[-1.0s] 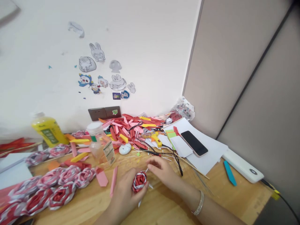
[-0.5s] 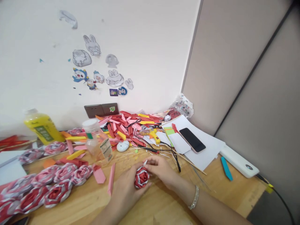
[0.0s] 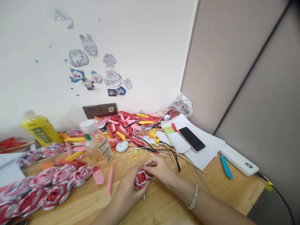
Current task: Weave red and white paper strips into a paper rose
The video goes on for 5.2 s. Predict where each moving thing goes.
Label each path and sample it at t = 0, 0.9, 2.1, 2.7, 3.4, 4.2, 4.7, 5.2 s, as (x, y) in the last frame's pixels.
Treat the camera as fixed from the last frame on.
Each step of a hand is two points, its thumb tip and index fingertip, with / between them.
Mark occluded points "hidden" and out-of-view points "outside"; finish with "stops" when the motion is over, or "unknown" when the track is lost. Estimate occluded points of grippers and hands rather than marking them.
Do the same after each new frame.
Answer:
left hand: (145, 180)/(146, 164) (145, 179)/(149, 162) (147, 179)/(145, 171) (146, 179)/(143, 173) (144, 176)/(140, 168) (145, 177)/(138, 171) (145, 177)/(138, 171) (146, 176)/(143, 161)
right hand: (141, 169)/(145, 167) (144, 168)/(145, 170) (145, 168)/(140, 173) (147, 171)/(142, 172) (144, 171)/(138, 169) (143, 170)/(139, 171) (144, 167)/(140, 171) (143, 169)/(136, 166)

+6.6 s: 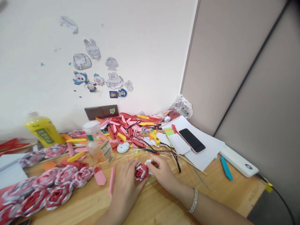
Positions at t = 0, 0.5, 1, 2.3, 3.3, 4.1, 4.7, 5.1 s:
red and white paper rose: (142, 171) (142, 171) (142, 172) (143, 178) (142, 176) (135, 174) (142, 179) (140, 177)
left hand: (144, 175)/(140, 162) (144, 174)/(140, 164) (144, 174)/(142, 166) (145, 179)/(150, 166) (146, 177)/(148, 166) (143, 173)/(138, 169) (149, 183)/(144, 171) (149, 182)/(143, 165)
right hand: (147, 163)/(150, 169) (148, 163)/(151, 169) (148, 164)/(152, 170) (146, 166)/(148, 167) (148, 169)/(144, 168) (144, 169)/(141, 167) (145, 164)/(146, 163) (146, 164)/(146, 166)

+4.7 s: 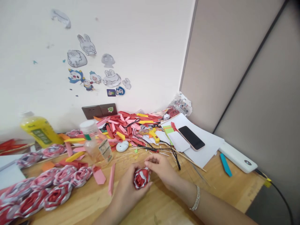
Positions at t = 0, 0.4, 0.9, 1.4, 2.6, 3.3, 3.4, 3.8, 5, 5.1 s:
red and white paper rose: (141, 178) (140, 176) (142, 175) (142, 175) (136, 173) (131, 170) (131, 170) (132, 170) (137, 171) (137, 172)
thin wooden stick: (187, 158) (187, 158) (187, 158) (187, 158) (187, 158) hidden hidden hidden (175, 163) (175, 163)
left hand: (148, 181)/(143, 169) (148, 180)/(142, 163) (146, 177)/(147, 161) (147, 178)/(148, 167) (145, 173)/(142, 165) (140, 168)/(137, 164) (140, 168)/(137, 164) (141, 169)/(137, 163) (143, 174)/(137, 156) (143, 175)/(138, 157)
right hand: (144, 163)/(145, 162) (145, 163)/(145, 164) (143, 165)/(145, 164) (147, 166)/(146, 169) (144, 166)/(140, 165) (174, 144)/(171, 144) (176, 146)/(173, 149) unknown

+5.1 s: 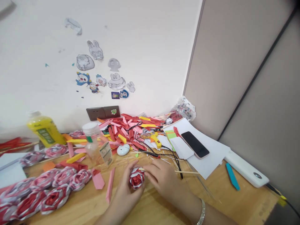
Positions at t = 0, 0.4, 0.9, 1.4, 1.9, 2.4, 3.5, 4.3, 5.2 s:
red and white paper rose: (137, 178) (139, 180) (139, 181) (140, 181) (140, 182) (140, 182) (139, 180) (140, 176) (142, 183)
thin wooden stick: (177, 172) (179, 177) (179, 178) (179, 178) (177, 177) (177, 176) (176, 174) (179, 171) (179, 172)
left hand: (143, 181)/(138, 162) (145, 183)/(142, 165) (144, 187)/(141, 166) (144, 186)/(142, 166) (143, 187)/(142, 166) (142, 188)/(142, 166) (143, 185)/(140, 164) (145, 181)/(143, 168) (147, 186)/(149, 170)
right hand: (146, 171)/(144, 171) (146, 172)/(146, 177) (146, 175)/(145, 175) (145, 171)/(146, 170) (145, 172)/(145, 174) (146, 173)/(145, 173) (150, 176)/(142, 173) (152, 165)/(147, 163) (147, 173)/(146, 176)

